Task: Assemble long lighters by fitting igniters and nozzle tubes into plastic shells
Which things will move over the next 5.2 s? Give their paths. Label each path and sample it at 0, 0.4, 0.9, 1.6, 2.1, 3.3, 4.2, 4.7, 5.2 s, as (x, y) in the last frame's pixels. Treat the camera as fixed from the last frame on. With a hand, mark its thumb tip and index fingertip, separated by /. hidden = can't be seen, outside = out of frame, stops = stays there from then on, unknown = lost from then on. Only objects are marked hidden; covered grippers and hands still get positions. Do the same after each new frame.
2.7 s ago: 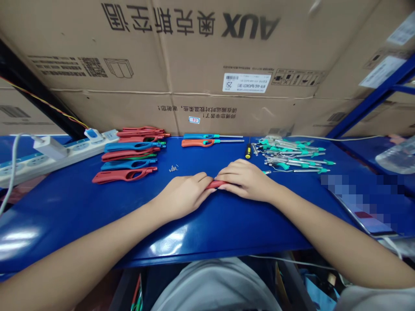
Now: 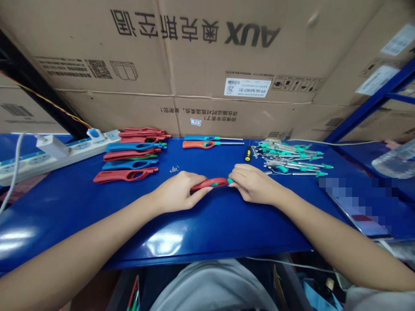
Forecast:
red lighter body with teal trigger: (207, 183) (207, 183) (211, 185) (219, 187) (220, 188) (223, 186) stops
metal nozzle tube with teal collar: (233, 181) (232, 180) (246, 180) (243, 177) (251, 176) stops
black and yellow screwdriver: (248, 153) (248, 153) (248, 157) (238, 151) (202, 162) (234, 152) (242, 153) stops
small screw: hidden hidden hidden hidden (173, 168) (205, 164) (210, 174) stops
left hand: (212, 190)/(204, 195) (211, 189)/(210, 185) (207, 190)/(208, 181) (206, 199)/(215, 186) (209, 198)/(215, 191) (203, 164)/(205, 161) (213, 177)/(211, 163) (213, 177)/(212, 164) (212, 180)/(212, 165)
right hand: (230, 183)/(231, 186) (227, 182)/(231, 185) (238, 164)/(239, 161) (242, 150)/(241, 144) (207, 164)/(206, 158) (246, 143)/(242, 143) (254, 139)/(250, 143) (254, 137)/(250, 142) (253, 141)/(250, 143)

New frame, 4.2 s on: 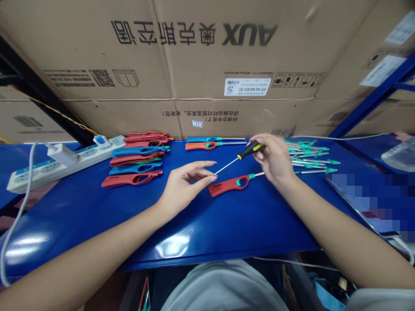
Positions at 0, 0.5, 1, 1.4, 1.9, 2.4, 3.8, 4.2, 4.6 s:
black and yellow screwdriver: (245, 152) (245, 153) (245, 154) (243, 159) (244, 160) (243, 162) (241, 156) (236, 161) (234, 165)
small screw: (214, 175) (214, 175) (214, 177) (214, 181) (215, 184) (216, 185) (217, 187) (217, 192) hidden
left hand: (217, 177)/(215, 164) (217, 178)/(215, 164) (216, 181)/(216, 166) (216, 185)/(220, 168) (215, 188)/(220, 170) (215, 188)/(221, 170) (221, 202)/(223, 176) (218, 201)/(224, 188) (219, 202)/(224, 189)
right hand: (256, 138)/(253, 142) (257, 136)/(253, 141) (255, 140)/(253, 142) (256, 145)/(251, 148) (255, 145)/(250, 149) (253, 147)/(250, 151) (233, 160)/(243, 128) (230, 166)/(236, 134) (227, 173)/(230, 140)

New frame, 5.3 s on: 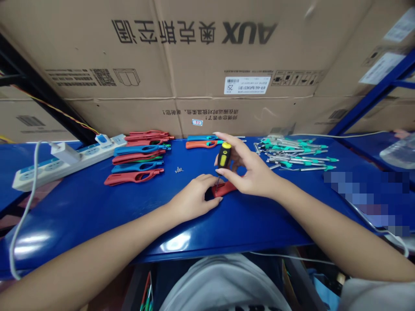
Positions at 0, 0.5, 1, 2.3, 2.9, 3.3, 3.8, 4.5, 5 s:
right hand: (220, 173)/(214, 137) (211, 172)/(207, 153) (226, 154)/(209, 140) (223, 156)/(209, 138) (219, 161)/(215, 142) (218, 163)/(209, 142) (223, 154)/(207, 143) (225, 157)/(206, 143) (215, 163)/(212, 149)

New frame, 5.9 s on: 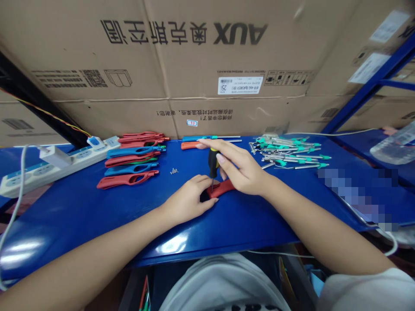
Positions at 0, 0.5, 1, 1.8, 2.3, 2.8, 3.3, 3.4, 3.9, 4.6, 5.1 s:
red lighter body with teal trigger: (225, 187) (222, 189) (222, 189) (202, 165) (195, 139) (198, 135) stops
metal nozzle tube with teal collar: hidden hidden hidden (237, 154) (228, 138) (229, 134) stops
black and yellow screwdriver: (213, 164) (210, 173) (209, 173) (262, 138) (247, 156) (250, 155) (251, 155) (251, 155) hidden hidden hidden
left hand: (217, 198)/(221, 187) (217, 198)/(219, 192) (217, 198)/(218, 192) (192, 175)/(195, 174) (181, 142)/(188, 137) (190, 138)/(194, 136) (189, 137)/(191, 137) (189, 137)/(190, 137) (174, 133)/(173, 128) (151, 139)/(144, 137) (182, 140)/(180, 139)
right hand: (219, 159)/(198, 148) (215, 168)/(193, 163) (208, 172)/(197, 169) (256, 138)/(254, 137) (245, 161)/(241, 155) (249, 160)/(245, 152) (250, 159)/(247, 153) (250, 159)/(247, 153) (245, 154)/(247, 146) (239, 155)/(233, 151) (237, 154)/(230, 148)

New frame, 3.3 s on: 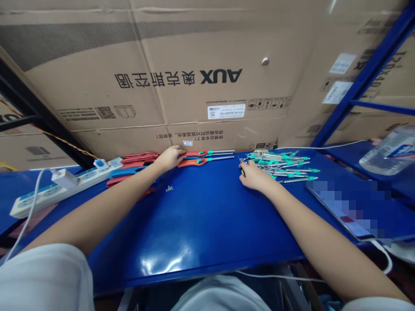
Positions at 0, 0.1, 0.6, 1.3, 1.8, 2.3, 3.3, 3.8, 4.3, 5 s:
red plastic shell half: hidden hidden hidden hidden (172, 157) (217, 184) (212, 179) stops
left hand: (186, 156)/(187, 156) (186, 156)/(187, 156) (171, 154)/(170, 149) (150, 159)/(145, 158) (177, 160)/(176, 159) (216, 181)/(216, 177) (188, 155)/(190, 157) (189, 157)/(192, 153) (196, 161)/(199, 156) (198, 162)/(200, 154)
right hand: (242, 175)/(240, 169) (242, 175)/(240, 169) (236, 170)/(238, 163) (230, 172)/(225, 168) (226, 171)/(220, 166) (228, 189)/(224, 190) (230, 189)/(229, 188) (225, 189)/(230, 188) stops

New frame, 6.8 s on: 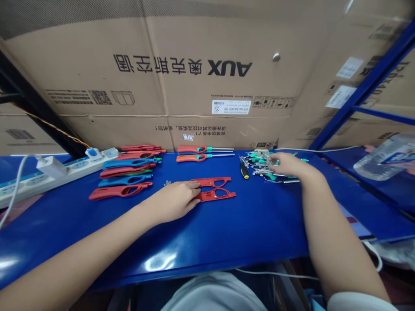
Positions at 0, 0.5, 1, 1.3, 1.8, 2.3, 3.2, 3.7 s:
igniter with white wires: hidden (282, 166) (246, 148) (211, 163) (207, 174) (209, 182) (212, 196) (212, 195)
right hand: (272, 167)/(268, 165) (282, 176)/(279, 172) (259, 155)/(256, 155) (229, 169)/(224, 167) (224, 177)/(217, 174) (225, 186)/(224, 185) (230, 195)/(232, 197) (230, 194)/(232, 197)

